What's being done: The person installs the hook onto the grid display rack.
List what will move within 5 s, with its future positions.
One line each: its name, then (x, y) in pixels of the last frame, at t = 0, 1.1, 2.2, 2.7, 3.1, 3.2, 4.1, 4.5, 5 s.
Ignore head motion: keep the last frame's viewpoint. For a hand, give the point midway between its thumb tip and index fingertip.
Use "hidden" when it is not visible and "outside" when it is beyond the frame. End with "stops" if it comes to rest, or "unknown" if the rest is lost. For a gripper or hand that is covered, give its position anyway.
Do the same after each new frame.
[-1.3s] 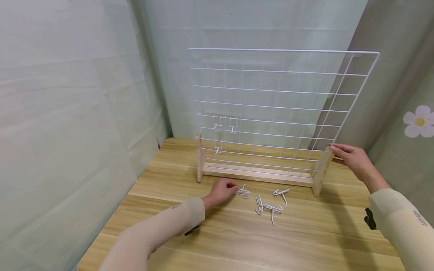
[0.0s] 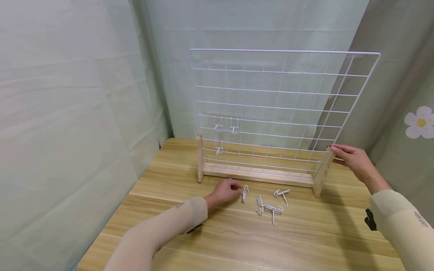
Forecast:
white metal hook: (245, 193) (246, 194) (245, 192) (243, 186) (241, 181) (240, 180) (230, 168) (229, 164) (230, 155)
left hand: (235, 192) (237, 195) (237, 196) (235, 190) (232, 185) (232, 184) (224, 170) (224, 165) (225, 156)

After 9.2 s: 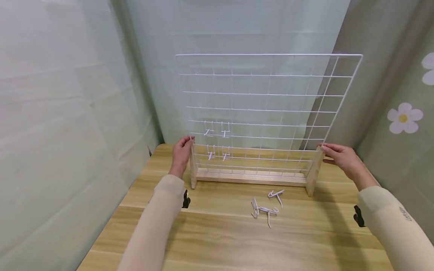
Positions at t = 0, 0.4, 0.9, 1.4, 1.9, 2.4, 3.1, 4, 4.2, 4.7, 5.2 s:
right hand: (314, 147) (314, 146) (317, 145) (313, 154) (278, 170) (271, 188) (276, 190) (275, 195) (275, 195) stops

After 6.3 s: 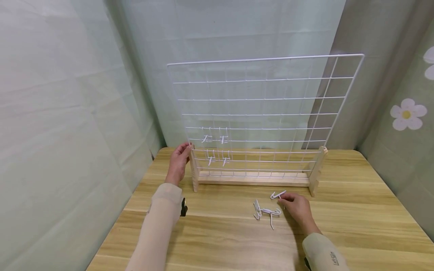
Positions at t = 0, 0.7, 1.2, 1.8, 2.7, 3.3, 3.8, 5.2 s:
white metal hook: (278, 196) (278, 196) (277, 196) (278, 196) (284, 189) (285, 182) (289, 172) (295, 148)
right hand: (273, 201) (272, 201) (272, 201) (274, 200) (277, 193) (278, 185) (283, 174) (286, 149)

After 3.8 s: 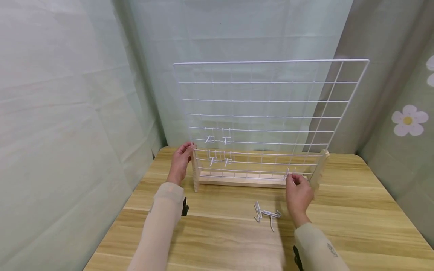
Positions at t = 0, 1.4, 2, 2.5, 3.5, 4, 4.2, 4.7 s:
white metal hook: (290, 174) (297, 151) (296, 140) (294, 136) (292, 140) stops
right hand: (284, 176) (288, 151) (287, 140) (287, 139) (285, 142) (282, 149) (282, 150) (281, 159)

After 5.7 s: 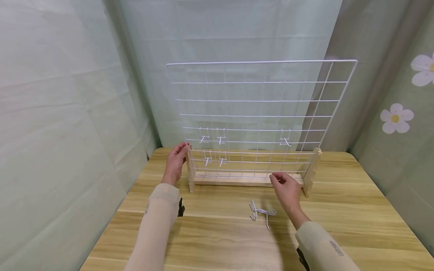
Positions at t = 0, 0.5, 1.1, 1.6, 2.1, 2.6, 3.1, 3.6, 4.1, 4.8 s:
right hand: (265, 176) (261, 188) (260, 202) (267, 213) (266, 216) (265, 211) (263, 216) stops

